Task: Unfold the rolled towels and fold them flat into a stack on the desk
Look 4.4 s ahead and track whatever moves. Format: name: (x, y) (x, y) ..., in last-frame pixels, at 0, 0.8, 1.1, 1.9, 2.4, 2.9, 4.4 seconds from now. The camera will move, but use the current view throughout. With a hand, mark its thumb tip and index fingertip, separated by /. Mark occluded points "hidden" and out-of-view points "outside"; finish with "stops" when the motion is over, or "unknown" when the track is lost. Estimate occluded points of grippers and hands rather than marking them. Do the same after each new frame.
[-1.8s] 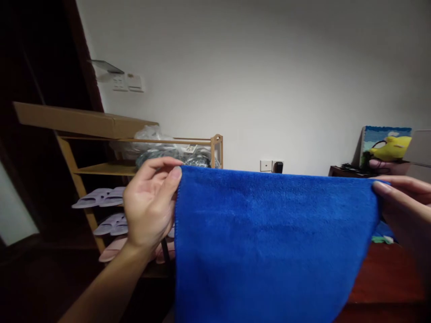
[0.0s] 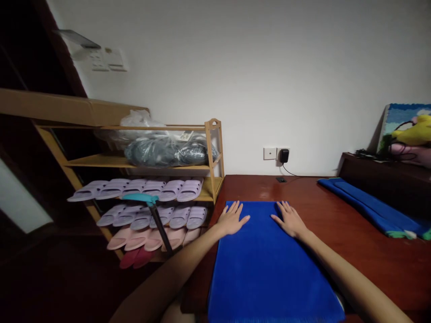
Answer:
plain blue towel: (266, 251) (257, 217) (258, 219) (252, 202) (251, 197) stops
left hand: (250, 215)/(243, 204) (257, 228)/(253, 211) stops
right hand: (272, 215)/(278, 202) (262, 235)/(267, 216) (281, 248)/(281, 230) (268, 243)/(273, 221) (259, 234)/(267, 218) (256, 225)/(264, 211) unknown

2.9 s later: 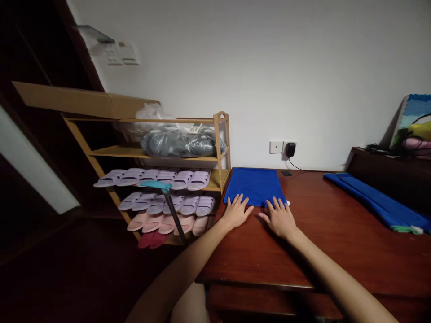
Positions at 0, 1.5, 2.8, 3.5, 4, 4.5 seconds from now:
blue towel with green trim: (367, 201) hidden (312, 244) (292, 264) (293, 267) (288, 250)
left hand: (253, 208)/(249, 198) (253, 207)/(247, 197) (275, 300)/(287, 261) (224, 277)/(232, 272) (220, 269)/(228, 274) (229, 222)/(234, 219)

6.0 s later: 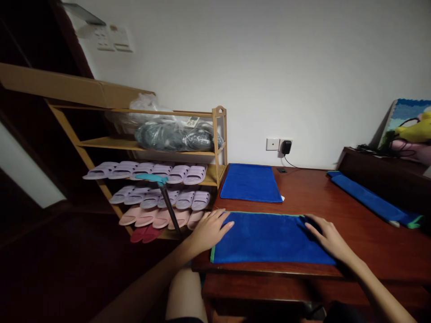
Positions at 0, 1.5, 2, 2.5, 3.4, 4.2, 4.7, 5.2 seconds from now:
blue towel with green trim: (271, 238) (285, 244) (300, 232) (308, 229) (304, 230) (300, 231) (298, 229) (290, 229)
left hand: (232, 224)/(231, 215) (235, 225)/(247, 213) (265, 186)/(278, 187) (293, 180)/(295, 183) (276, 228)/(284, 218) (282, 232)/(283, 221) (284, 236)/(285, 221) (256, 241)/(261, 224)
right hand: (307, 225)/(304, 216) (324, 240)/(324, 235) (331, 261)/(331, 239) (325, 273)/(328, 247) (317, 252)/(313, 232) (317, 253)/(313, 232) (317, 255)/(314, 233) (317, 256)/(314, 233)

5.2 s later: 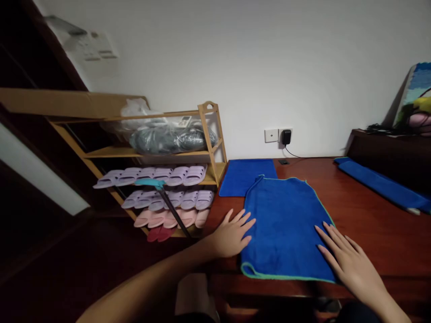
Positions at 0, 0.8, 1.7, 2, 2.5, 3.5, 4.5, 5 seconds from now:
blue towel with green trim: (286, 226) (281, 226) (293, 224) (334, 229) (340, 231) (338, 231) (339, 215) (340, 218)
left hand: (253, 239)/(258, 221) (261, 185)/(256, 178) (237, 196)/(235, 187) (237, 196)/(235, 187) (236, 194)/(235, 185) (301, 249)/(303, 231) (318, 257)/(328, 229) (329, 282)/(333, 252)
right hand: (320, 252)/(317, 227) (318, 249)/(315, 226) (314, 210)/(312, 197) (356, 212)/(356, 200) (413, 252)/outside unknown

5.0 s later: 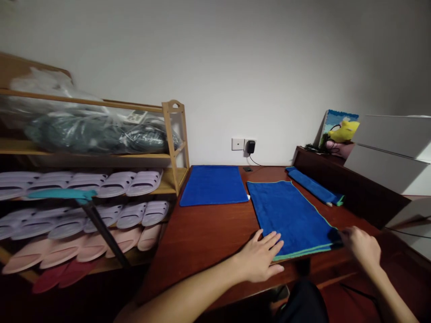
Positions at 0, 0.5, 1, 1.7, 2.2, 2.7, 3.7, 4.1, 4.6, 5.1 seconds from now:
blue towel with green trim: (291, 217) (275, 212) (272, 213) (282, 218) (289, 216) (267, 220) (264, 232) stops
left hand: (285, 271)/(288, 245) (255, 208)/(255, 202) (255, 222)/(258, 214) (257, 223)/(262, 220) (264, 219)/(267, 202) (202, 208)/(208, 186) (229, 195)/(227, 188) (237, 195)/(234, 191) (234, 184)/(229, 182) (223, 186)/(213, 184)
right hand: (340, 230)/(342, 237) (263, 229)/(260, 228) (262, 234)/(266, 235) (317, 219)/(318, 223) (301, 224)/(299, 212) (302, 232)/(300, 217) (297, 192)/(299, 191) (294, 193)/(295, 193) (290, 195)/(293, 191) (290, 195)/(293, 191)

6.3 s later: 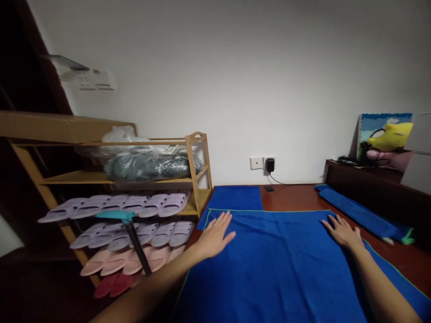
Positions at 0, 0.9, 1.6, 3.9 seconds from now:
left hand: (232, 232)/(231, 216) (226, 271)/(227, 244) outside/(219, 286) (278, 202)/(276, 200)
right hand: (323, 222)/(330, 215) (268, 221)/(270, 214) outside/(281, 279) unknown

